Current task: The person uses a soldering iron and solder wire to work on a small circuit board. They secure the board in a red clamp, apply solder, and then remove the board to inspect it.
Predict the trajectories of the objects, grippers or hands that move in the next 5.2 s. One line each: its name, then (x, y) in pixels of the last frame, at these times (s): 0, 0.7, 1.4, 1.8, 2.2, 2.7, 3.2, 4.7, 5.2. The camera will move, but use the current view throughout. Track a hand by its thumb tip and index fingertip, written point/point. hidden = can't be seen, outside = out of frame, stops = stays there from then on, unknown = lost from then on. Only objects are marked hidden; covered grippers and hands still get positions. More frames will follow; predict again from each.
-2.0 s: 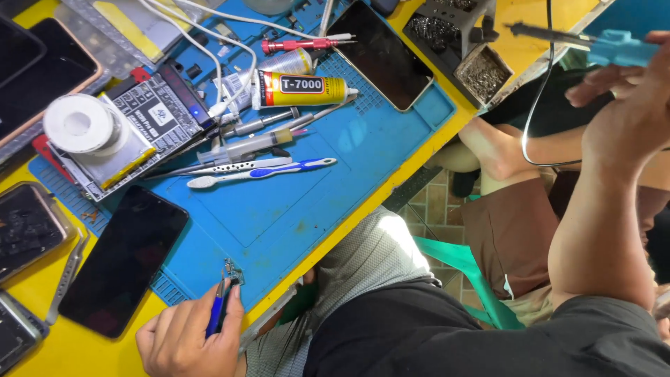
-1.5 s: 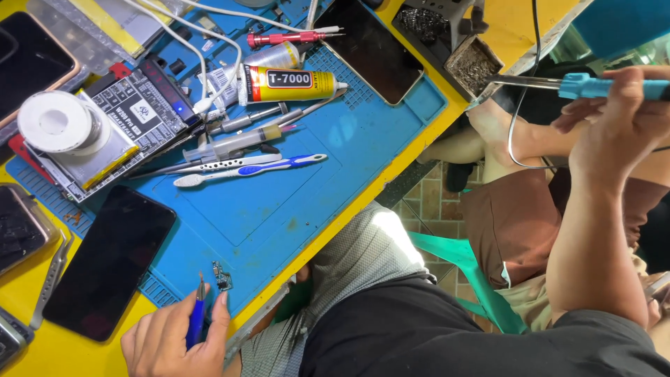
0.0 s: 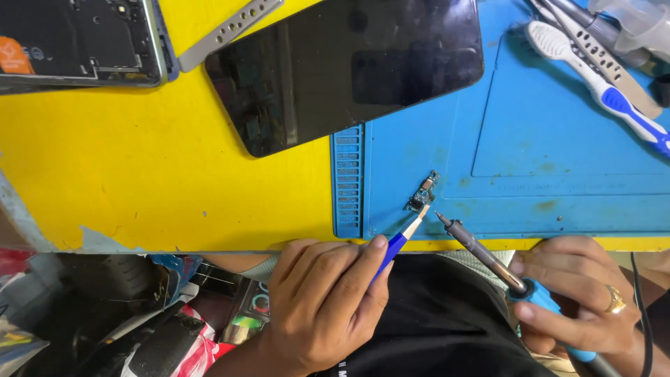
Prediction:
soldering iron with blue handle: (537, 299) (524, 291) (519, 292) (517, 294) (538, 301) (537, 298) (537, 297) hidden hidden
blue desoldering wire dispenser: (381, 262) (385, 252) (385, 251) (383, 254) (392, 261) (387, 258) (384, 246) (334, 177) (346, 179)
left hand: (389, 259)/(383, 241) (385, 247)/(384, 233) (385, 247)/(384, 232) (382, 252)/(383, 237) (382, 260)/(385, 244) (395, 255)/(384, 248) (384, 238)/(379, 240) (356, 196)/(353, 185) (373, 200)/(368, 180)
right hand: (533, 332)/(515, 304) (513, 320)/(500, 295) (504, 325)/(492, 295) (502, 325)/(490, 299) (523, 324)/(521, 308) (524, 321)/(519, 305) (533, 330)/(517, 302) unknown

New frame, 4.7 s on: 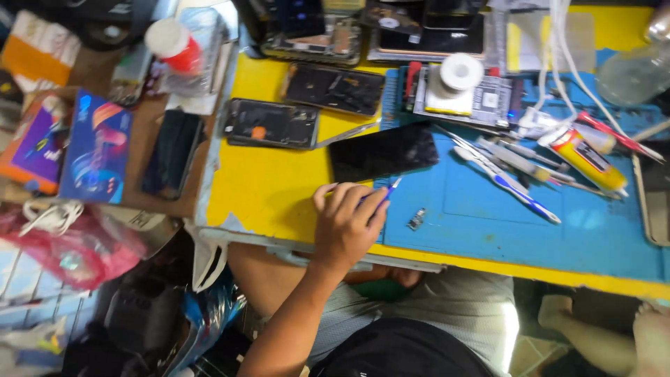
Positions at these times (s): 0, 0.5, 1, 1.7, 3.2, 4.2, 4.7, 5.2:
blue desoldering wire dispenser: (375, 202) (381, 205) (359, 208) stops
red and black PCB clamp: (414, 86) (414, 86) hidden hidden (446, 82) (394, 132) (351, 206) (418, 220)
black and white tester box with solder spool and battery on top: (466, 92) (466, 92) (466, 92) (467, 90) (559, 70) (505, 82) (472, 86) (478, 93)
left hand: (386, 200)/(386, 190) (394, 204)/(393, 189) (443, 133)/(484, 33) (425, 131)/(457, 26) (432, 94)/(442, 82) (358, 148)/(369, 138) (319, 232)/(322, 224) (379, 238)/(382, 230)

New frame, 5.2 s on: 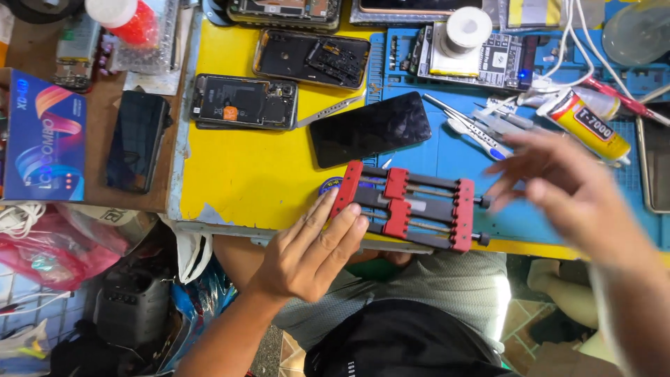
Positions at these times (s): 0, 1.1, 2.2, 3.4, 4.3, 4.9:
blue desoldering wire dispenser: (333, 188) (340, 194) (325, 202) (279, 180) stops
red and black PCB clamp: (403, 206) (546, 201) (453, 203) (431, 192) stops
left hand: (361, 228)/(364, 220) (405, 194)/(413, 188) (336, 199)/(342, 181) (418, 186)/(419, 184) (447, 214)/(463, 191) (443, 199)/(466, 186)
right hand: (528, 183)/(513, 136) (585, 238)/(588, 205) (496, 227)/(494, 185) (480, 237)/(490, 218) (483, 226)/(490, 216) (483, 228)/(488, 217)

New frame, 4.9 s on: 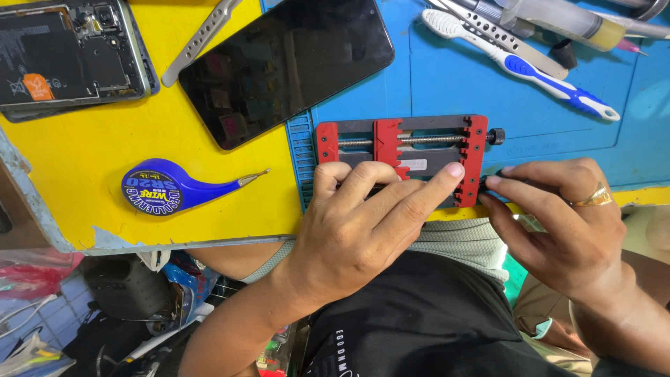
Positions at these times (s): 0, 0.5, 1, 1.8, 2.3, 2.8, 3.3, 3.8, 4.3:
left hand: (419, 186)/(456, 170) (431, 194)/(463, 182) (429, 195)/(463, 181) (430, 188)/(457, 172) (424, 186)/(454, 170) (430, 186)/(458, 172) (426, 186)/(456, 173) (422, 189)/(462, 175) (414, 192)/(421, 202)
right hand: (487, 192)/(495, 181) (484, 191)/(494, 179) (488, 188)/(495, 166) (487, 190)/(492, 167) (488, 188)/(494, 172) (493, 186)/(490, 170) (483, 192)/(489, 170) (491, 189)/(493, 173) (485, 189)/(493, 173)

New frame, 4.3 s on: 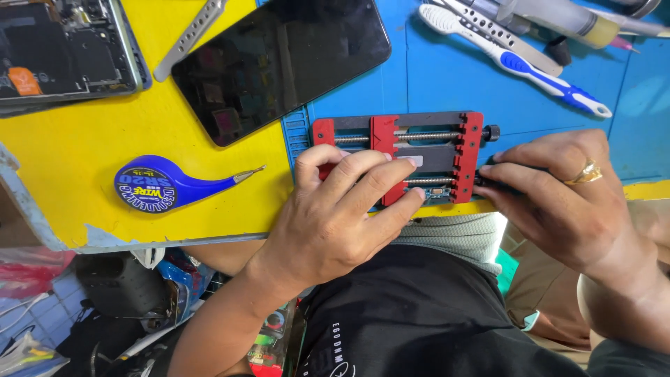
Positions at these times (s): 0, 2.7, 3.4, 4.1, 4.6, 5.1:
soldering iron with blue handle: hidden hidden outside outside outside (669, 202)
red and black PCB clamp: (397, 160) (392, 147) stops
left hand: (410, 189)/(417, 199) (406, 204)/(403, 182) (411, 200)/(400, 199) (407, 198)/(400, 196) (422, 229)/(411, 234) unknown
right hand: (481, 186)/(489, 170) outside outside outside outside outside

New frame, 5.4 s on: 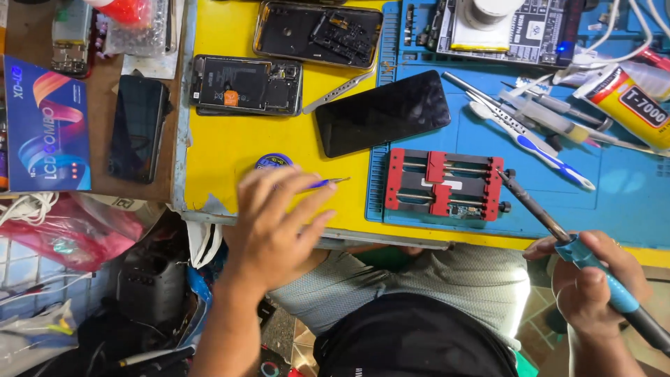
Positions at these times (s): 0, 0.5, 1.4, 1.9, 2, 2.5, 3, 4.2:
soldering iron with blue handle: (581, 256) (576, 247) (557, 271) (546, 277) (543, 279) (540, 287) (538, 285) (551, 294)
blue desoldering wire dispenser: (281, 170) (272, 181) (403, 249) (421, 238) stops
left hand: (336, 211)/(336, 192) (291, 189)/(295, 169) (416, 238)/(417, 224) (425, 233)/(428, 219) (423, 231)/(429, 217) (420, 233)/(428, 216) (420, 233)/(427, 217) (424, 230)/(431, 216)
right hand: (591, 274)/(585, 238) (584, 260)/(577, 228) (560, 285)/(544, 270) (544, 290)/(526, 274) (539, 296)/(522, 273) (529, 299)/(522, 289) (529, 301)/(517, 290) (548, 313)/(535, 295)

